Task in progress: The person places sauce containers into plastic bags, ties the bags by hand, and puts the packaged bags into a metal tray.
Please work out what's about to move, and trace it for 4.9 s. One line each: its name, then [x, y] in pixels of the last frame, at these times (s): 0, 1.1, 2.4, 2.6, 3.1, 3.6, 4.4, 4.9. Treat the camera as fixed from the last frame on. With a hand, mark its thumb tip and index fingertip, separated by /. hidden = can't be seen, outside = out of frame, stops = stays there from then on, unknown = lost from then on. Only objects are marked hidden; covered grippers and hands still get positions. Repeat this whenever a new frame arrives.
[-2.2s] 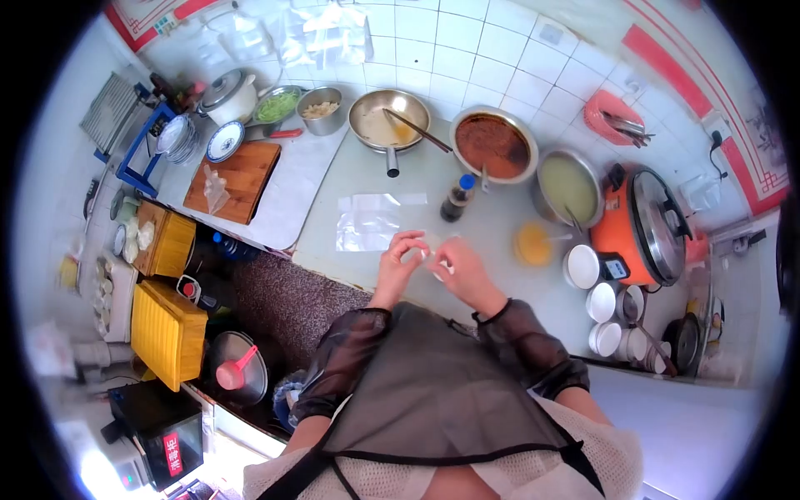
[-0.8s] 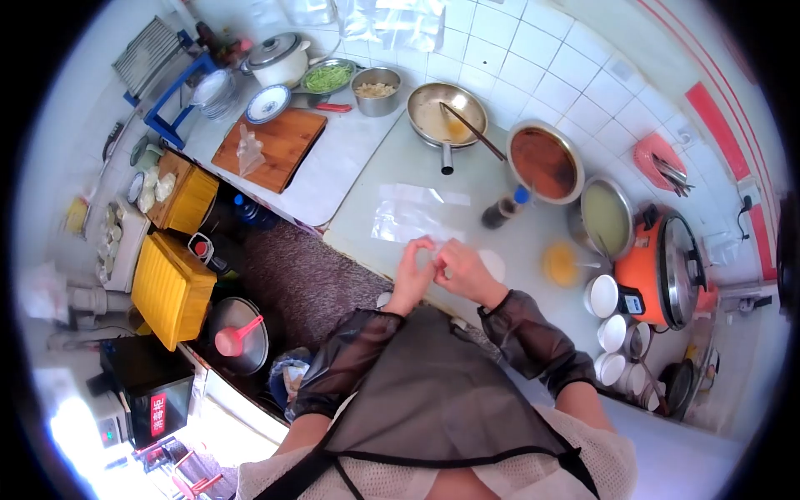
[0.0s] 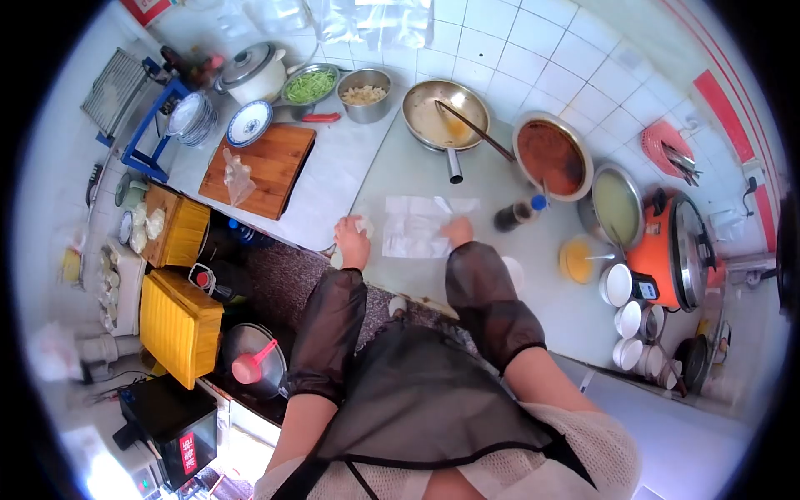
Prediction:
clear plastic bag: [420, 226] [514, 288] [527, 267] [534, 268] [531, 268] [529, 272] [503, 283] [522, 272]
clear plastic bag: [420, 226] [506, 283] [437, 212] [384, 202] stops
left hand: [363, 230]/[360, 221] [504, 274]/[499, 268] [428, 215]/[428, 215] [383, 206]/[355, 194] [527, 268]/[526, 268] [514, 272]/[504, 267] [486, 273]/[478, 265] [513, 268]/[505, 250]
right hand: [444, 226]/[451, 225] [526, 289]/[524, 288] [550, 283]/[541, 281] [563, 277]/[553, 275] [529, 288]/[526, 288] [536, 284]/[535, 286] [531, 272]/[527, 285] [554, 296]/[546, 296]

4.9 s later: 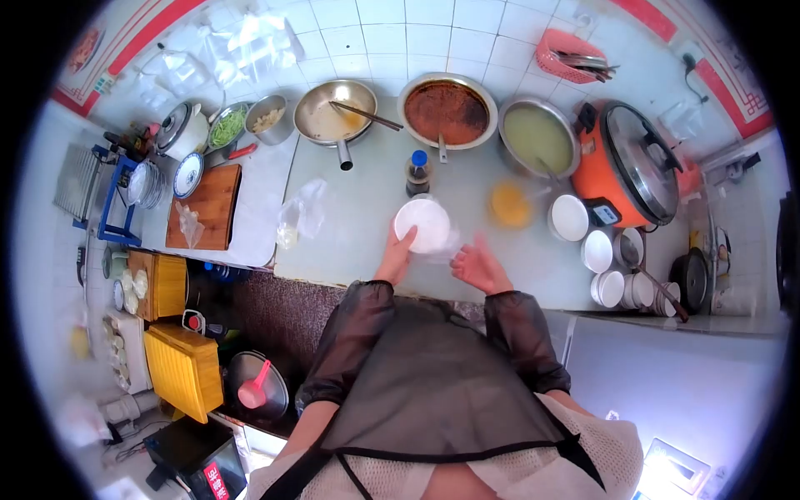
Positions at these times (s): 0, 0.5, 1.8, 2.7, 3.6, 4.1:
clear plastic bag: [428, 231] [481, 221] [519, 180] [514, 179] [518, 179] [530, 181]
small white bowl: [422, 225] [481, 219] [516, 167] [512, 162] [516, 163] [529, 164]
metal ladle: [550, 172] [550, 172] [564, 152] [570, 164] [575, 164] [607, 195]
left hand: [413, 229]/[408, 215] [465, 221]/[460, 211] [500, 150]/[513, 158] [495, 146]/[490, 151] [502, 148]/[496, 152] [514, 150]/[510, 153]
right hand: [469, 245]/[460, 248] [474, 232]/[475, 218] [567, 159]/[567, 156] [573, 178]/[572, 173] [578, 179]/[576, 174] [592, 237]/[598, 225]

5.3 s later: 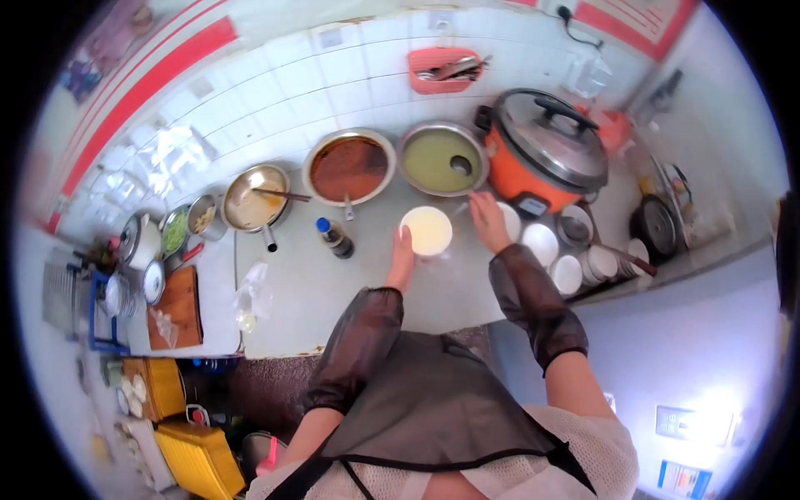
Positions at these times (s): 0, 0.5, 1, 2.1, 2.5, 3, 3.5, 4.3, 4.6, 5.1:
clear plastic bag: [428, 236] [345, 298] [338, 298] [304, 281] [302, 328] [295, 353] [292, 408] outside outside outside
small white bowl: [425, 231] [339, 295] [348, 308] stops
metal ladle: [469, 179] [443, 195] [443, 195] [443, 195] [443, 195] hidden hidden hidden hidden hidden
left hand: [401, 228]/[411, 225] [321, 296]/[324, 287] [309, 303]/[306, 305] [310, 303]/[301, 290] [305, 331]/[302, 326] [290, 362]/[286, 358] [296, 413]/[292, 412] outside outside outside
right hand: [472, 204]/[472, 196] [371, 299]/[373, 299] [350, 274]/[348, 259] [290, 290]/[288, 277] [303, 326]/[278, 301] [290, 356]/[269, 340] [293, 404]/[286, 404] outside outside outside

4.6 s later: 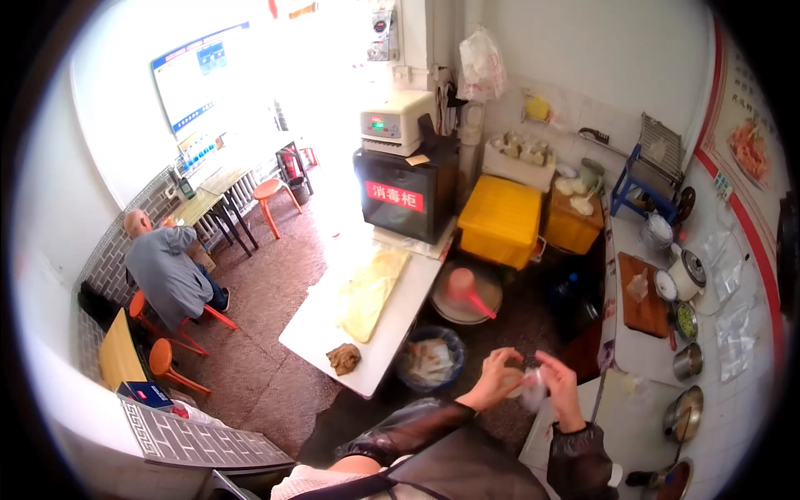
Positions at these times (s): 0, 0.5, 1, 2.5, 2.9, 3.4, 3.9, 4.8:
clear plastic bag: [531, 387] [523, 382] [504, 396] [507, 398] [513, 390] [517, 385] [515, 393] [557, 402]
left hand: [520, 383]/[519, 377] [512, 382]/[511, 378] [506, 377]/[507, 372] [506, 393]/[507, 388] [509, 390]/[507, 386] [509, 387]/[504, 385] [515, 392]/[512, 391] [558, 404]/[557, 401]
right hand: [537, 379]/[539, 362] [534, 386]/[541, 357] [511, 396]/[510, 389] [522, 395]/[522, 377] [520, 398]/[525, 381] [523, 391]/[542, 372] [524, 391]/[541, 371] [562, 404]/[565, 405]

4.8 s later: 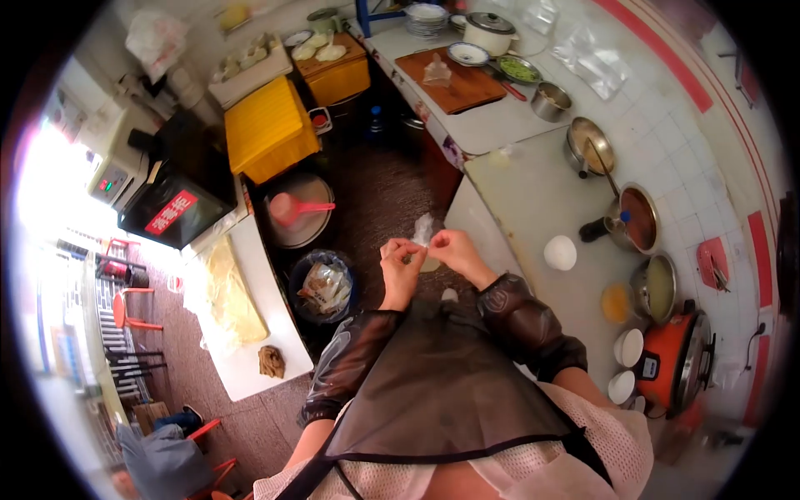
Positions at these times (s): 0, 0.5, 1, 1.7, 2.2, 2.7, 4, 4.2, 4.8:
clear plastic bag: [426, 246] [501, 228] [485, 152] [485, 120] stops
clear plastic bag: [516, 159] [516, 159] [530, 157] [556, 177] [570, 249] [564, 257] [577, 246] [578, 255] [590, 276]
small white bowl: [560, 252] [560, 252] [560, 252] [560, 252] [560, 252] [560, 252] [602, 229] [604, 241] [620, 267]
left hand: [424, 253]/[420, 251] [502, 214]/[509, 217] [500, 151]/[497, 150] [559, 167]/[556, 170] [588, 232]/[588, 232] [590, 244]/[585, 236] [594, 224]/[593, 225] [596, 234]/[596, 230] [617, 254]/[610, 258]
right hand: [428, 250]/[433, 247] [518, 212]/[524, 207] [539, 154]/[539, 147] [564, 172]/[571, 177] [610, 259]/[606, 262] [596, 258]/[595, 262] [596, 283]/[590, 277] [593, 291]/[595, 291] [663, 302]/[662, 308]

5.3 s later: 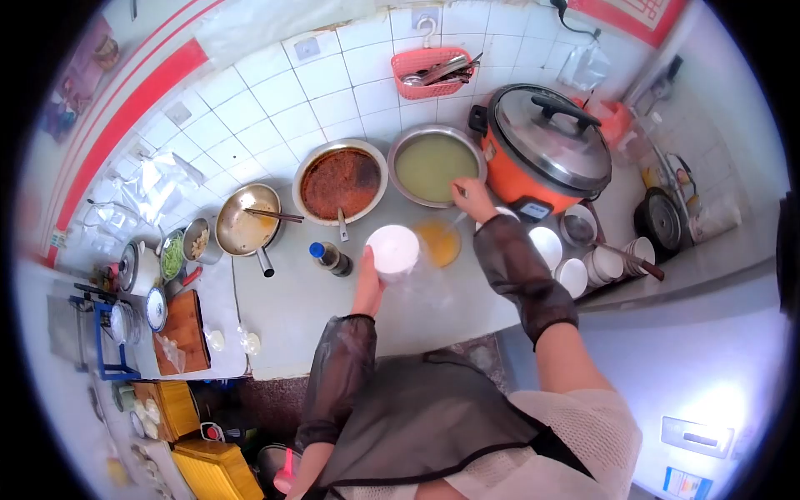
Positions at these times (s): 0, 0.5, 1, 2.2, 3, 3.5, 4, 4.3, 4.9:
clear plastic bag: [402, 260] [420, 227] [435, 211] [429, 223] [457, 252] [482, 250] [401, 283] [352, 320] [332, 326]
small white bowl: [392, 250] [410, 216] [426, 198] [420, 210] [451, 243] [476, 235] [391, 278] [342, 318] [334, 335]
metal ladle: [461, 190] [468, 177] [459, 189] [468, 195] [512, 244] [516, 246] [454, 199] [443, 212] [443, 212]
left hand: [364, 249]/[383, 242] [391, 208]/[403, 208] [407, 190]/[411, 192] [398, 204]/[402, 207] [433, 238]/[436, 237] [459, 230]/[458, 227] [372, 281]/[372, 271] [331, 320]/[332, 309] [305, 335]/[302, 336]
right hand: [456, 186]/[456, 185] [473, 182]/[472, 179] [489, 213]/[483, 206] [472, 214]/[470, 207] [514, 268]/[514, 260] [534, 279]/[530, 271] [458, 212]/[459, 203] [382, 319]/[385, 323] [345, 305]/[342, 288]

